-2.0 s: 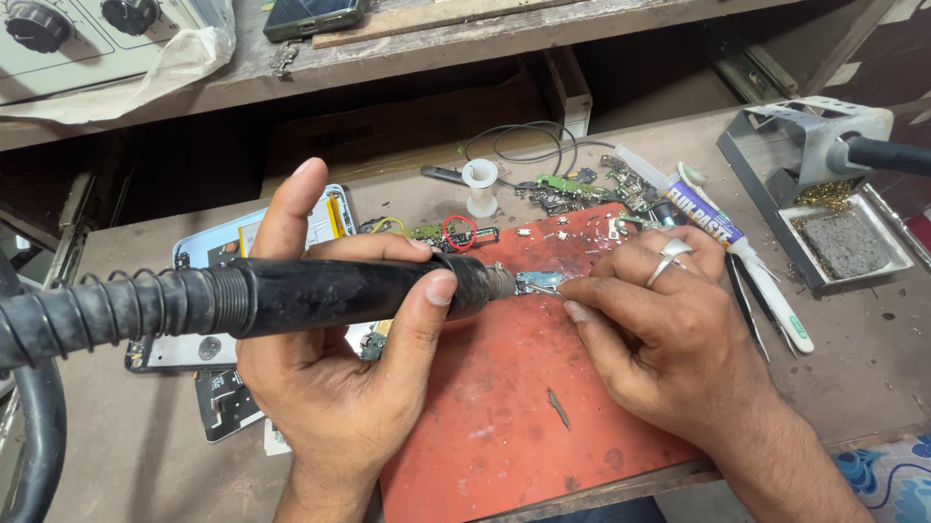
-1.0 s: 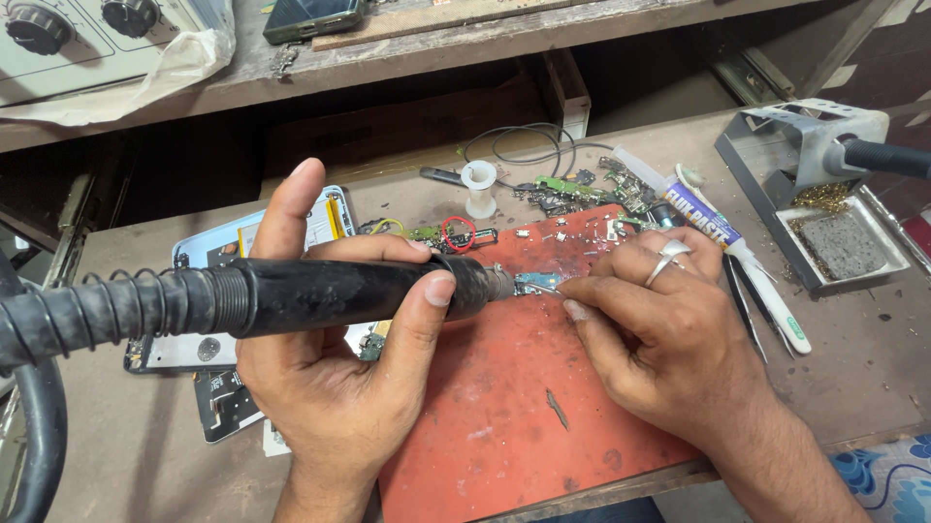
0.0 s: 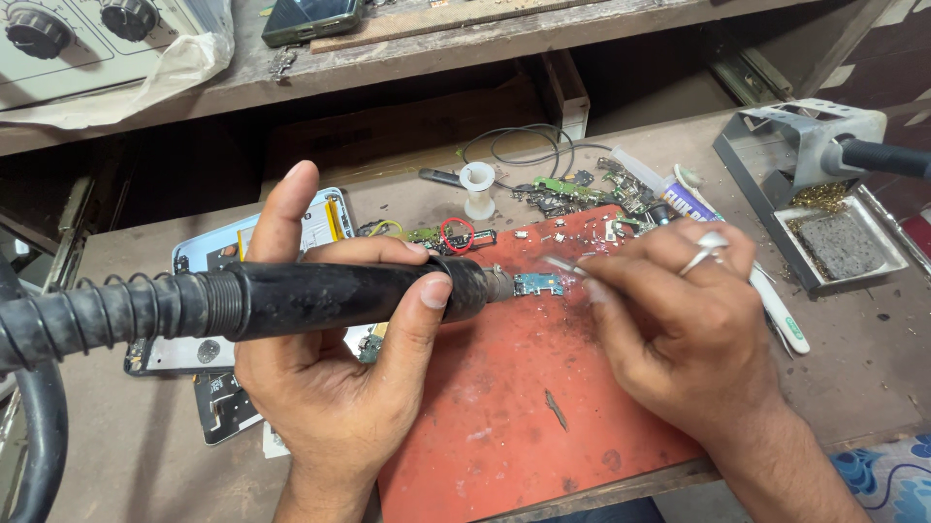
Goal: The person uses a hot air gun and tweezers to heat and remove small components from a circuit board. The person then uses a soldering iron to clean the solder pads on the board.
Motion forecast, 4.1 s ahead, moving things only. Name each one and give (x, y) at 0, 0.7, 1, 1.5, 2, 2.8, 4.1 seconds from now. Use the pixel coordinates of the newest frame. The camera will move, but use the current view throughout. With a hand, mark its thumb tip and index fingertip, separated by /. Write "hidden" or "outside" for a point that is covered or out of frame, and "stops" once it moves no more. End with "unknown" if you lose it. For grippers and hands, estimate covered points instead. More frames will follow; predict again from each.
black hot air gun: (343, 293) (340, 260) (352, 209) (322, 225) (323, 224) (326, 223) (367, 231)
metal tweezers: (575, 270) (635, 220) (625, 218) (593, 219) (563, 227) (564, 227) (640, 271)
tiny silver connector: (521, 235) (521, 235) (521, 235) (521, 235) (521, 235) (521, 235) (593, 274)
left hand: (437, 278)/(310, 184) (433, 243)/(292, 138) (441, 195)/(296, 77) (408, 203)/(259, 116) (407, 205)/(255, 121) (408, 203)/(264, 130) (446, 219)/(304, 121)
right hand: (597, 291)/(595, 274) (654, 236)/(657, 207) (647, 231)/(642, 216) (624, 235)/(614, 215) (587, 236)/(582, 227) (589, 237)/(584, 228) (673, 280)/(670, 268)

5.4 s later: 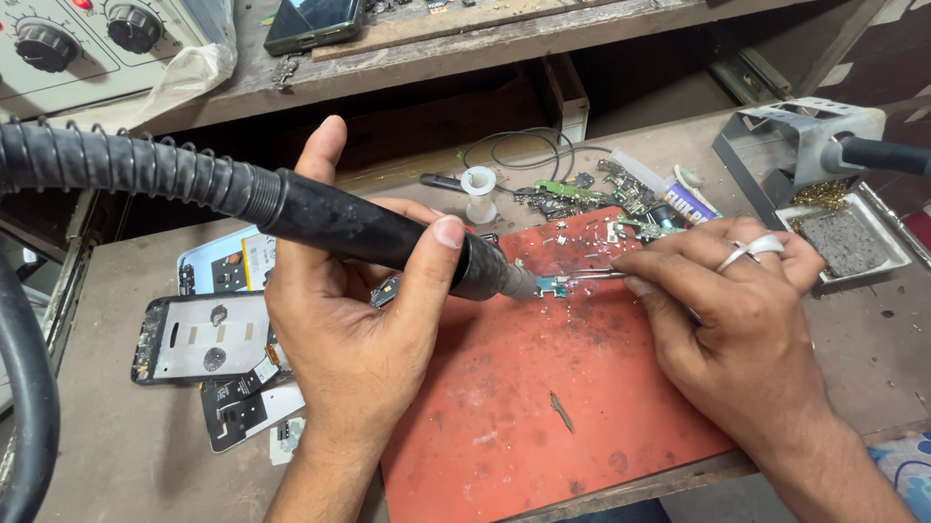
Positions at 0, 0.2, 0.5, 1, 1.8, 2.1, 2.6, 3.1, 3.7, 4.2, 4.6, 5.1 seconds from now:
black hot air gun: (381, 235) (383, 236) (398, 237) (408, 240) (412, 242) (408, 240) (402, 238) (392, 237) stops
left hand: (443, 220)/(327, 120) (446, 223)/(329, 123) (461, 230)/(349, 128) (474, 234)/(362, 131) (480, 236)/(366, 131) (476, 235)/(363, 131) (470, 228)/(354, 123) (459, 231)/(346, 136) stops

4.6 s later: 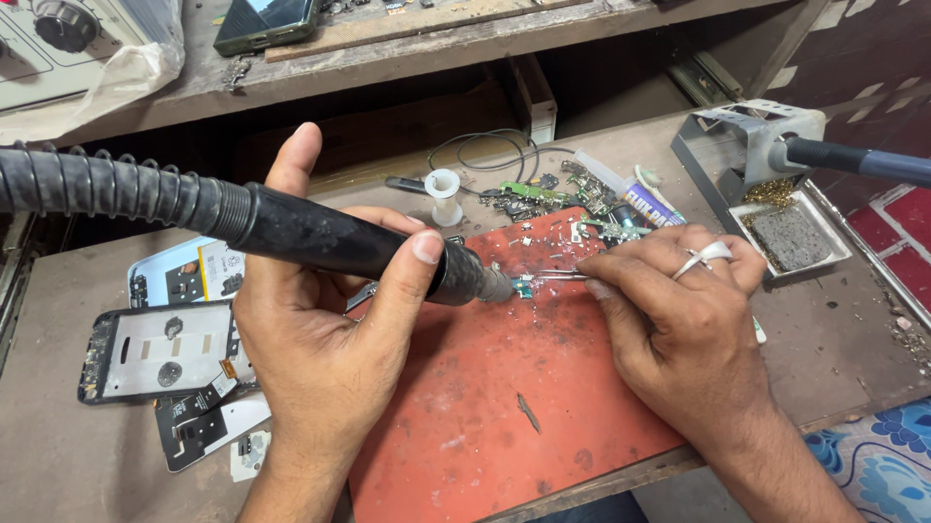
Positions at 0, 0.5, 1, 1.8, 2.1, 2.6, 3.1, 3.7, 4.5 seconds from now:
left hand: (422, 236)/(303, 131) (422, 238)/(305, 135) (421, 238)/(302, 133) (421, 236)/(297, 130) (411, 234)/(288, 131) (413, 235)/(293, 131) (412, 232)/(291, 126) (433, 244)/(313, 137) (439, 245)/(322, 134)

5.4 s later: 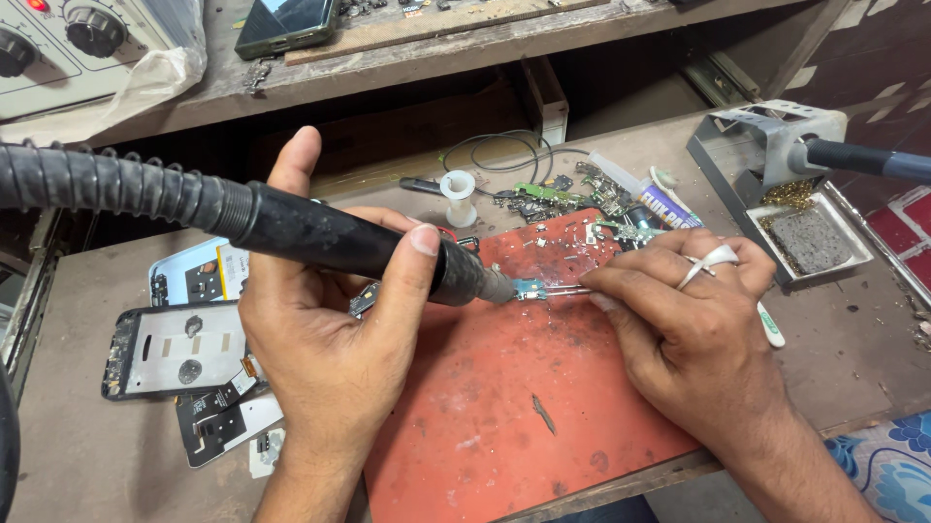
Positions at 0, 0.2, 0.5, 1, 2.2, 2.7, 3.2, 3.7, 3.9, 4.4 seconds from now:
left hand: (418, 233)/(302, 136) (421, 231)/(303, 133) (423, 233)/(307, 134) (425, 233)/(307, 134) (425, 233)/(308, 132) (430, 234)/(314, 133) stops

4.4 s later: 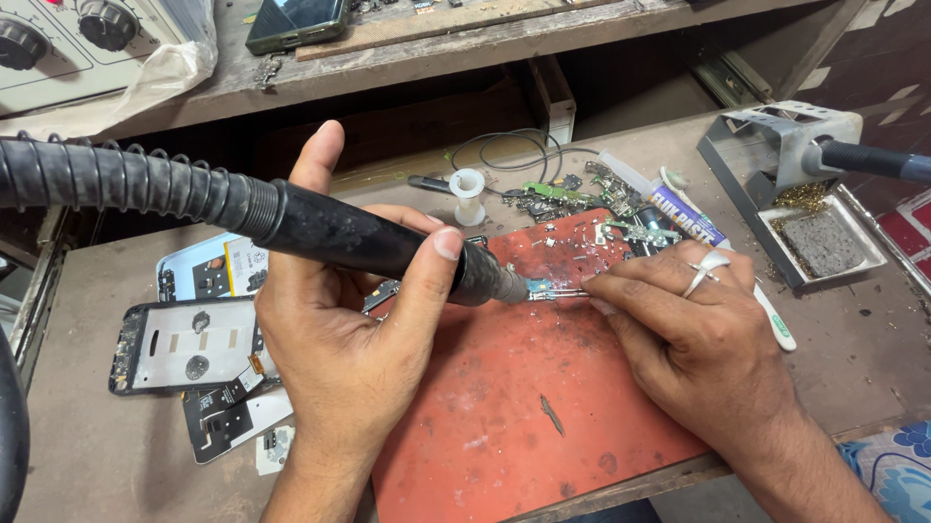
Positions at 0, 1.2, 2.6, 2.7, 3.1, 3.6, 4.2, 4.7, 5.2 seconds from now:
black hot air gun: (375, 245) (380, 244) (380, 246) (380, 245) (381, 245) (379, 248) (408, 255) (381, 249) (387, 249)
left hand: (443, 233)/(326, 128) (443, 233)/(331, 129) (443, 235)/(328, 130) (444, 236)/(328, 130) (446, 236)/(330, 129) (445, 237)/(329, 131) (474, 251)/(359, 132) (450, 239)/(329, 127) (450, 238)/(334, 129)
right hand: (601, 309)/(597, 289) (604, 312)/(596, 292) (607, 312)/(597, 290) (607, 312)/(597, 289) (606, 312)/(596, 292) (612, 309)/(603, 286) (619, 299)/(610, 279) (613, 307)/(603, 284) (609, 312)/(599, 289)

